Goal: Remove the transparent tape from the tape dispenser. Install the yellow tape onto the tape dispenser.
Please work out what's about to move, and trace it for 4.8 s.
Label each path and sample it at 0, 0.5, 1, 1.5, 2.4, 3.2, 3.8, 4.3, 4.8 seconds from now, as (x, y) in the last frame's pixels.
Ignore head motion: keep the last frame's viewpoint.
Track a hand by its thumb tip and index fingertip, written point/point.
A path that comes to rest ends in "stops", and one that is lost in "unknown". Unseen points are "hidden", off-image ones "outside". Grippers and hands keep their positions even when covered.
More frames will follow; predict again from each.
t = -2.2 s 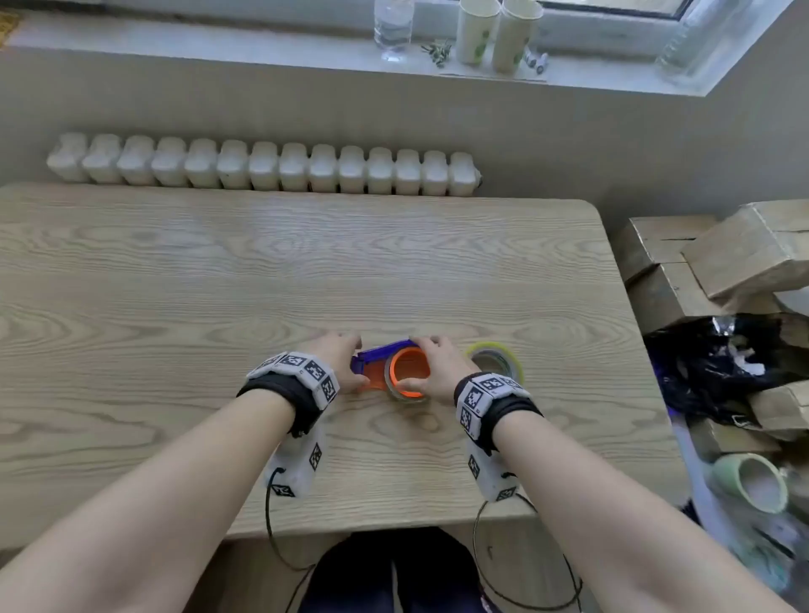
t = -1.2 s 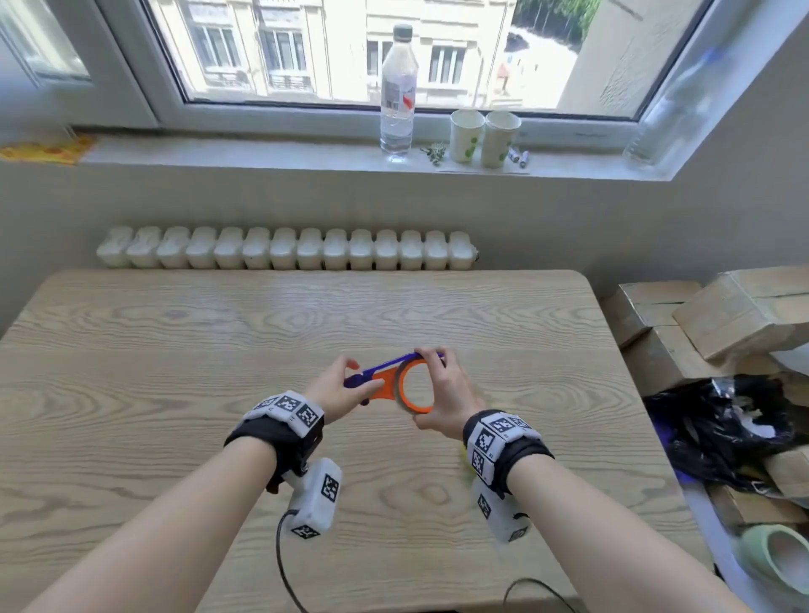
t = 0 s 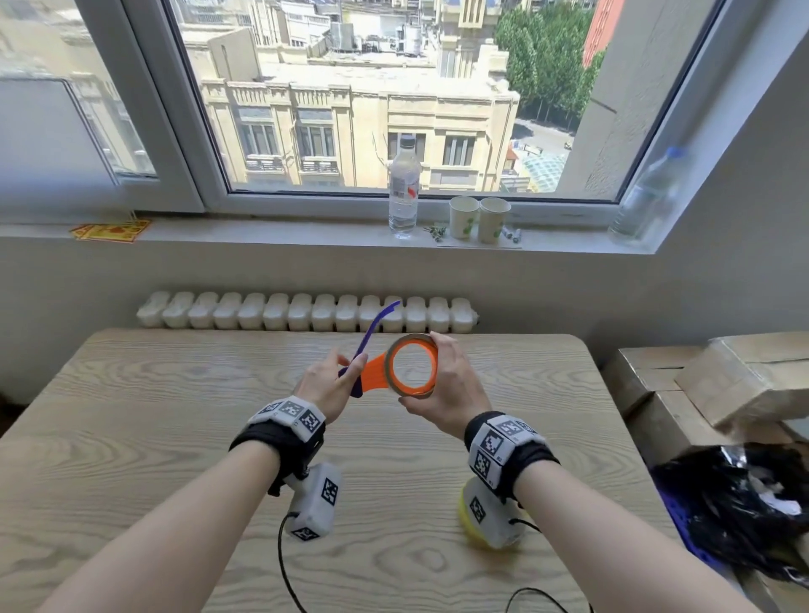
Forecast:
orange and purple tape dispenser: (388, 365) (357, 365) (361, 406) (388, 412) (413, 439) (416, 363) (420, 354) (430, 364) (426, 344)
transparent tape roll: (412, 365) (426, 404) (405, 499) (405, 508) stops
yellow tape roll: (483, 516) (483, 516) (483, 516) (483, 516) (505, 480) (457, 362) (452, 357) (462, 376) (453, 358)
left hand: (365, 352)/(352, 368) (328, 355)/(323, 387) (332, 396)/(327, 426) (360, 404)/(357, 433) (386, 425)/(378, 455) (390, 351)/(381, 374) (399, 334)/(403, 329) (406, 338)/(425, 339) (361, 284)/(384, 304)
right hand: (400, 397)/(432, 333) (410, 432)/(443, 376) (397, 529)/(414, 469) (412, 524)/(434, 454) (472, 509)/(508, 455) (428, 394)/(463, 314) (425, 392)/(459, 312) (451, 347)/(454, 311) (457, 333)/(459, 324)

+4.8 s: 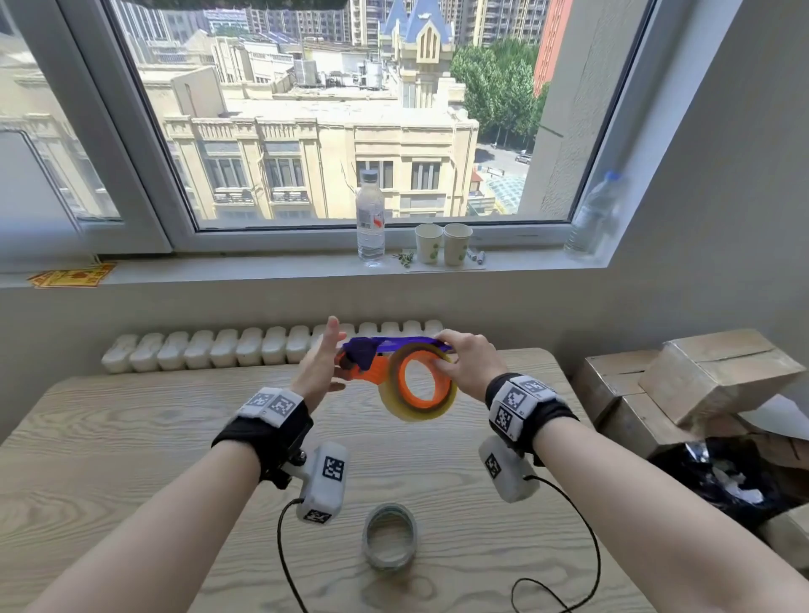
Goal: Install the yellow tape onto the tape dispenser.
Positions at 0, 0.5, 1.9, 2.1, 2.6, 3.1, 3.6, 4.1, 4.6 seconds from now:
orange and purple tape dispenser: (398, 369) (394, 312) (398, 310) (391, 314) (396, 314) (397, 317) (405, 316) (406, 321) (403, 325)
yellow tape roll: (418, 383) (392, 347) (396, 349) (399, 353) (403, 353) (404, 356) (400, 359) stops
left hand: (331, 317)/(355, 334) (368, 324)/(391, 335) (380, 318)/(401, 324) (384, 326)/(405, 329) (389, 334)/(403, 343) (389, 338)/(402, 345) (385, 330)/(399, 343) (421, 371)/(404, 344) (424, 378)/(419, 356)
right hand: (426, 357)/(429, 348) (408, 352)/(409, 344) (397, 317)/(392, 335) (399, 310)/(398, 342) (403, 324)/(394, 339) (403, 340)/(390, 342) (405, 316)/(401, 348) (403, 327)/(420, 331) (402, 335)/(399, 336)

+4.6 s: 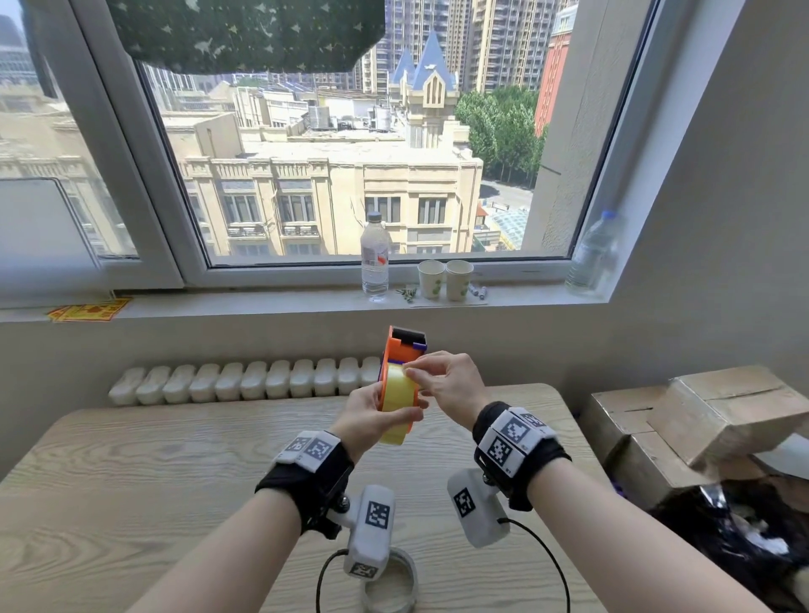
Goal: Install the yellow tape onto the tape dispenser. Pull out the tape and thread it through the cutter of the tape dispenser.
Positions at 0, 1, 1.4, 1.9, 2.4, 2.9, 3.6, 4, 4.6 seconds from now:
orange and purple tape dispenser: (402, 361) (389, 386) (392, 392) (391, 397) (388, 388) (388, 383) (405, 392) (410, 387) (415, 393)
yellow tape roll: (398, 402) (378, 411) (372, 418) (372, 426) (363, 420) (373, 425) (383, 425) (386, 420) (389, 429)
left hand: (422, 415)/(418, 393) (404, 396)/(398, 405) (395, 395)/(391, 410) (394, 416)/(392, 412) (385, 394)/(382, 408) (377, 391)/(384, 404) (400, 417)/(397, 409) (405, 435)/(403, 412) (403, 410)/(411, 414)
right hand: (401, 372)/(398, 373) (401, 358)/(402, 362) (401, 350)/(402, 354) (396, 355)/(404, 356) (407, 333)/(415, 337) (425, 336)/(431, 342) (429, 334)/(434, 338) (436, 337)/(440, 345) (442, 347)/(447, 354)

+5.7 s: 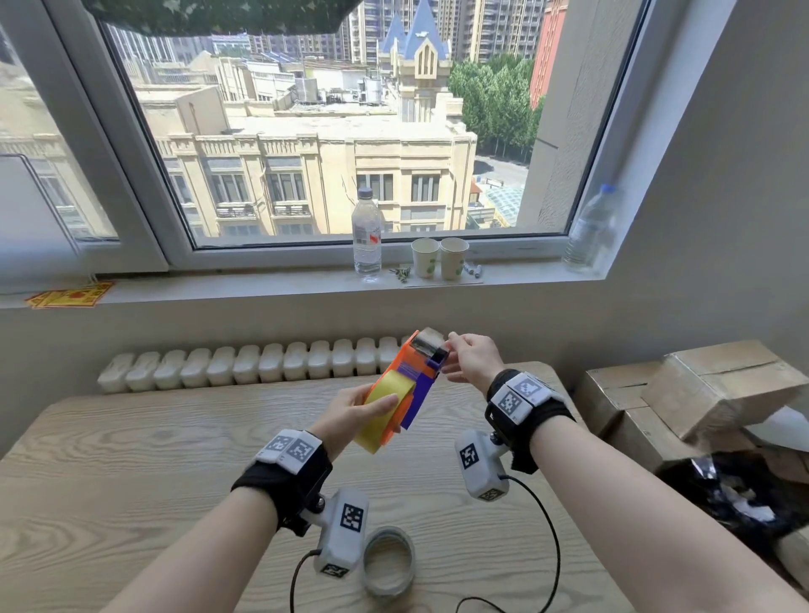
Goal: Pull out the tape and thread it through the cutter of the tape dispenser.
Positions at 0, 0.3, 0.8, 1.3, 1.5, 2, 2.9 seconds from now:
orange and purple tape dispenser: (408, 378) (405, 359) (407, 352) (416, 366) (411, 376) (402, 416) (404, 461)
yellow tape roll: (384, 409) (380, 392) (386, 382) (398, 389) (400, 403) (394, 442) (399, 482)
left hand: (398, 397)/(406, 394) (390, 374)/(398, 375) (389, 355)/(397, 365) (398, 371)/(382, 353) (400, 397)/(381, 373) (387, 434)/(377, 415) (386, 477)/(380, 466)
right hand: (451, 335)/(443, 351) (418, 386)/(415, 365) (397, 382)/(405, 359) (413, 379)/(422, 377) (412, 387)/(424, 381) (404, 425)/(410, 417) (408, 465)/(415, 458)

